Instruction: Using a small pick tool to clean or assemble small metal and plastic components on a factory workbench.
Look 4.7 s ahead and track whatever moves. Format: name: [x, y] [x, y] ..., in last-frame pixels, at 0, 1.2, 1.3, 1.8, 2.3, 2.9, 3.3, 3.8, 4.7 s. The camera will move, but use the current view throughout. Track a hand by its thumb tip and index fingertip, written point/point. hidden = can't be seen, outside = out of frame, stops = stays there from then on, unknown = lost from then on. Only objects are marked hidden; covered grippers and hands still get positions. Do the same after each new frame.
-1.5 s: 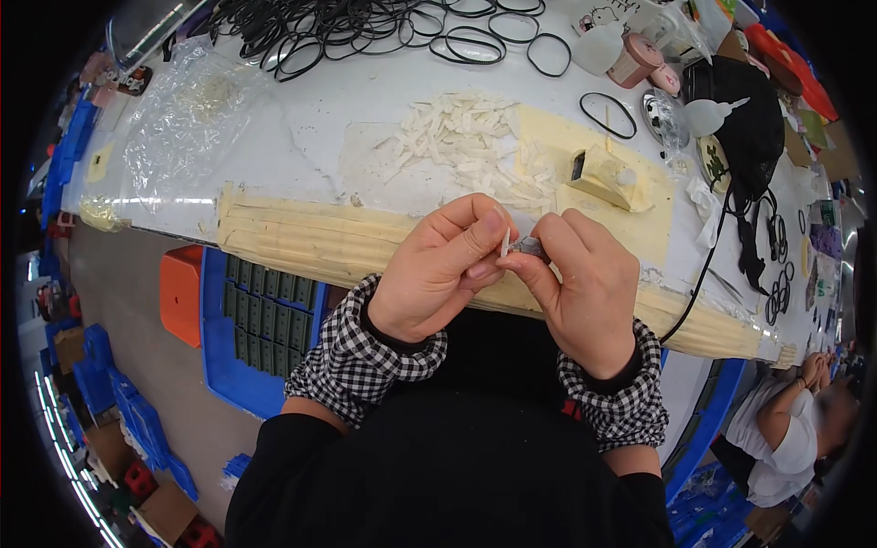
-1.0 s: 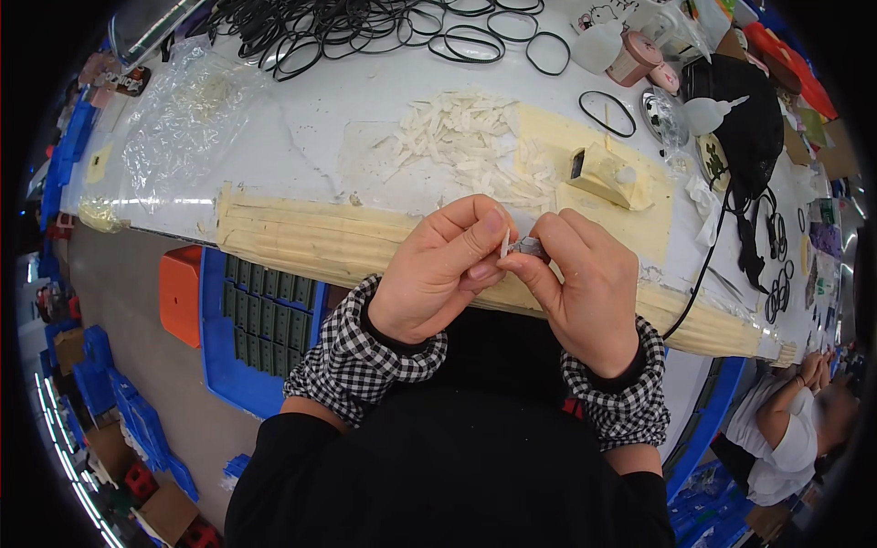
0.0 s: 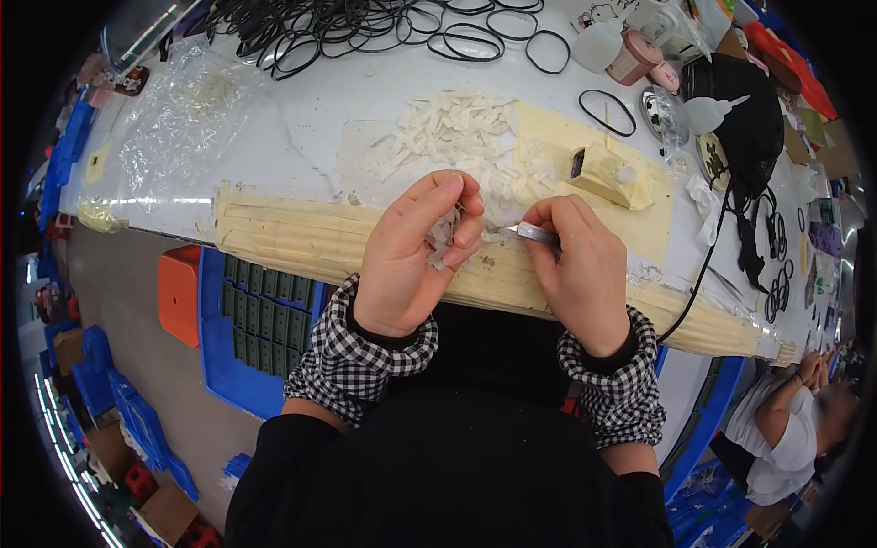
small metal blade tool: [536, 233] [557, 261] [555, 237] [535, 246] [534, 248] [534, 253] [534, 258] [583, 235] [564, 264]
handful of white plastic pieces: [441, 238] [469, 274] hidden hidden hidden hidden hidden [451, 256] hidden
small white plastic piece: hidden [512, 241] [508, 239] [509, 247] [506, 252] [507, 256] [507, 259] [482, 225] hidden
left hand: [443, 179]/[470, 190] [497, 207]/[511, 238] [495, 203]/[506, 239] [496, 207]/[505, 244] [494, 210]/[503, 246] [495, 212]/[507, 249] [495, 213]/[505, 253] [468, 194]/[488, 220] [511, 216]/[524, 229]
right hand: [534, 236]/[541, 223] [508, 262]/[543, 244] [508, 265]/[548, 241] [503, 264]/[548, 251] [500, 268]/[550, 255] [503, 273]/[548, 253] [502, 278]/[543, 253] [543, 246]/[577, 236] [545, 244]/[556, 234]

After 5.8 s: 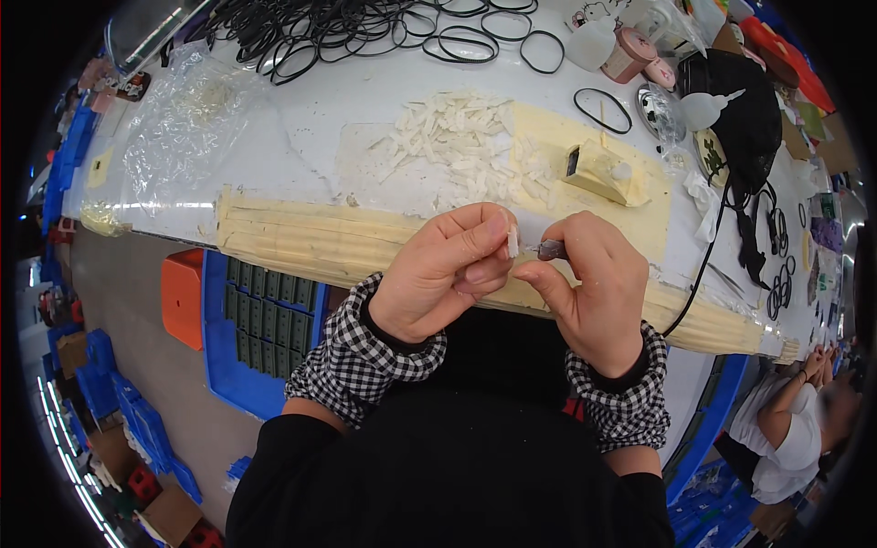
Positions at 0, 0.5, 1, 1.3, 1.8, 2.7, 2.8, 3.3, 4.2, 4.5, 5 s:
small metal blade tool: [551, 249] [540, 251] [538, 257] [538, 257] [539, 257] [593, 286] [575, 284] [580, 259] [543, 253] [538, 260] [538, 259]
handful of white plastic pieces: hidden hidden hidden hidden hidden [451, 243] [456, 238] [484, 241] hidden hidden hidden
small white plastic piece: [513, 241] [512, 254] [512, 260] [511, 260] [511, 260] [480, 219] hidden hidden hidden hidden hidden
small white plastic piece: hidden hidden hidden hidden hidden hidden hidden [538, 247] [519, 258] stops
left hand: [493, 215]/[503, 242] [497, 223]/[507, 250] [500, 235]/[503, 255] [500, 233]/[501, 255] [501, 233]/[502, 254] [463, 195]/[484, 219] [458, 190]/[484, 218] [520, 234]/[528, 242] [506, 222]/[513, 253] stops
right hand: [511, 269]/[554, 250] [507, 271]/[549, 255] [509, 275]/[555, 263] [506, 278]/[546, 259] [506, 278]/[546, 258] [573, 288]/[588, 278] [563, 291]/[577, 280] [542, 260]/[559, 245] [511, 272]/[552, 257] [511, 276]/[556, 265] [507, 281]/[547, 262]

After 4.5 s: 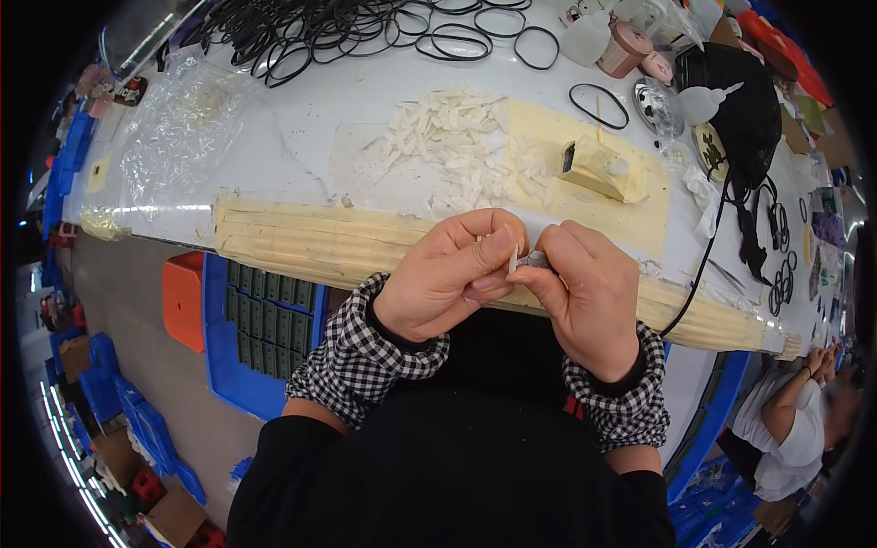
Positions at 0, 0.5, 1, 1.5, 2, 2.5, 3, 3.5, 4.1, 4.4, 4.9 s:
small metal blade tool: [534, 259] [535, 258] [540, 259] [543, 259] [605, 240] [580, 236] [591, 249] [566, 268] [539, 250] [537, 253] [533, 259]
handful of white plastic pieces: hidden hidden hidden hidden [461, 247] [459, 240] [477, 231] [466, 226] [469, 237] stops
small white plastic piece: hidden hidden hidden hidden hidden hidden [543, 228] [519, 231] [509, 262] stops
left hand: [502, 223]/[509, 255] [499, 223]/[514, 257] [502, 224]/[512, 258] [500, 225]/[508, 246] [467, 202]/[486, 218] [452, 190]/[495, 198] [509, 224]/[527, 214] [504, 213]/[513, 207] [501, 226]/[505, 252] stops
right hand: [507, 275]/[554, 263] [503, 280]/[544, 260] [506, 279]/[545, 262] [515, 274]/[560, 263] [601, 235]/[600, 215] [600, 227]/[595, 216] [562, 238]/[563, 229] [522, 247]/[534, 224] [508, 268]/[547, 253] unknown

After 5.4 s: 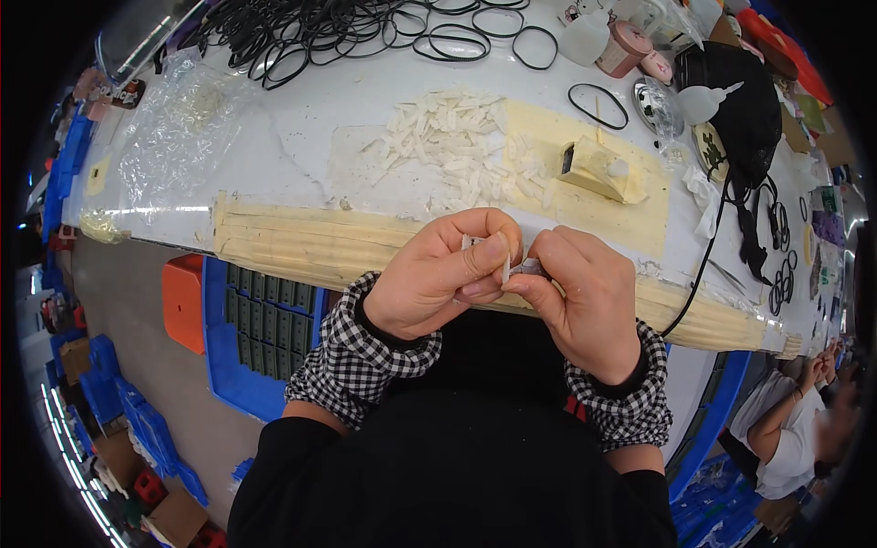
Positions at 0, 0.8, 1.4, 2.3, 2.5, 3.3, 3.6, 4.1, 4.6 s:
small metal blade tool: [529, 267] [528, 266] [591, 226] [565, 244] [562, 261] [526, 251] [561, 257] [556, 226] [556, 253]
handful of white plastic pieces: [470, 242] [470, 246] [442, 220] [440, 221] [451, 225] [458, 235] [455, 234] [420, 238] [467, 227]
small white plastic piece: [506, 271] [505, 273] [484, 225] [482, 228] [489, 234] [500, 250] [494, 244] hidden hidden
left hand: [499, 233]/[504, 258] [497, 235]/[503, 263] [467, 197]/[478, 220] [467, 197]/[487, 220] [473, 198]/[491, 231] [490, 210]/[505, 242] [481, 208]/[496, 239] [416, 181]/[443, 197] [498, 212]/[508, 224]
right hand: [502, 284]/[543, 269] [499, 287]/[533, 265] [575, 221]/[584, 211] [552, 237]/[552, 219] [534, 245]/[549, 221] [498, 267]/[546, 252] [525, 263]/[561, 257] [555, 232]/[563, 221] [521, 247]/[539, 232]

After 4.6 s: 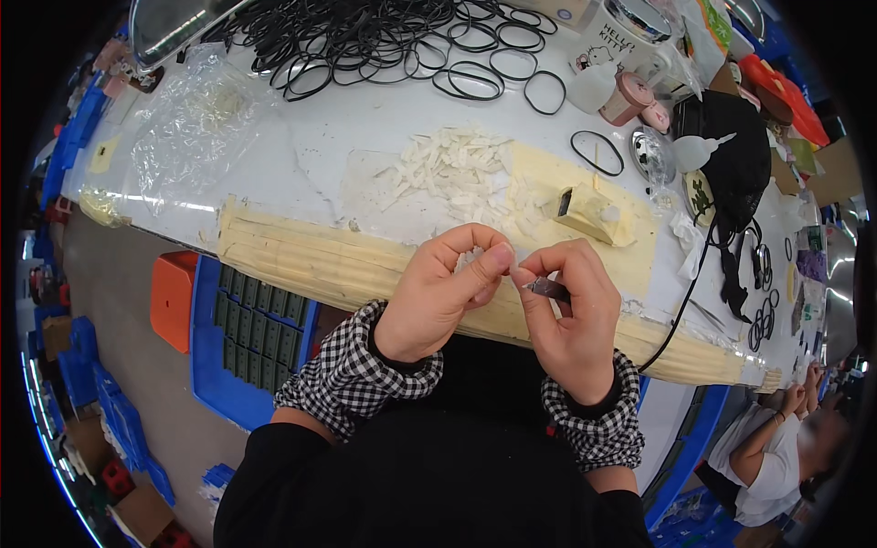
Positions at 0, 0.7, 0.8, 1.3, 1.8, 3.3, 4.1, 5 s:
small metal blade tool: [548, 289] [528, 275] [527, 276] [526, 282] [528, 283] [588, 269] [582, 276] [530, 283]
handful of white plastic pieces: [469, 259] hidden hidden hidden hidden [455, 270] [468, 258] [463, 266]
small white plastic piece: [515, 267] [503, 274] [502, 275] [504, 278] [504, 280] hidden hidden hidden
left hand: [499, 247]/[506, 259] [492, 247]/[501, 271] [494, 249]/[500, 272] [496, 252]/[503, 276] [493, 253]/[506, 278] [459, 234]/[476, 245] [503, 245]/[523, 251] [494, 252]/[505, 271]
right hand: [517, 281]/[534, 269] [494, 288]/[535, 279] [494, 289]/[536, 281] [496, 292]/[540, 290] [494, 294]/[538, 289] [569, 266]/[583, 257] [549, 268]/[555, 258] [499, 293]/[541, 287]

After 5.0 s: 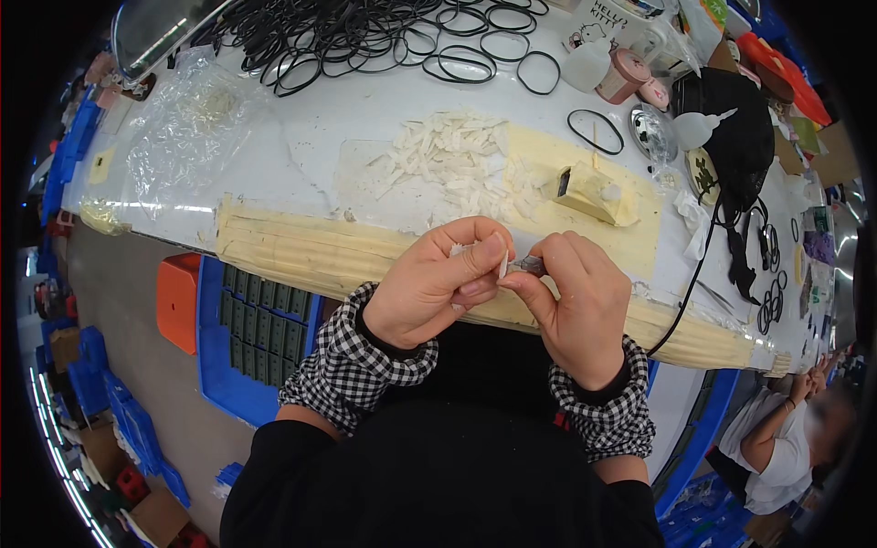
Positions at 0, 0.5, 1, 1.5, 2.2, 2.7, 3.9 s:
small metal blade tool: [530, 266] [527, 266] [527, 267] [528, 267] [527, 268] [530, 281] [530, 245]
handful of white plastic pieces: [460, 251] [462, 252] [463, 251] [463, 252] [462, 255] [457, 253] [419, 254]
left hand: [492, 236]/[504, 255] [492, 238]/[503, 256] [493, 241]/[503, 257] [492, 241]/[505, 258] [495, 241]/[503, 260] [493, 239]/[500, 258] [428, 199]/[454, 198]
right hand: [498, 278]/[543, 270] [498, 278]/[540, 272] [498, 280]/[541, 270] [498, 282]/[541, 272] [498, 283]/[540, 274] [503, 290]/[547, 282] [528, 251]/[524, 231]

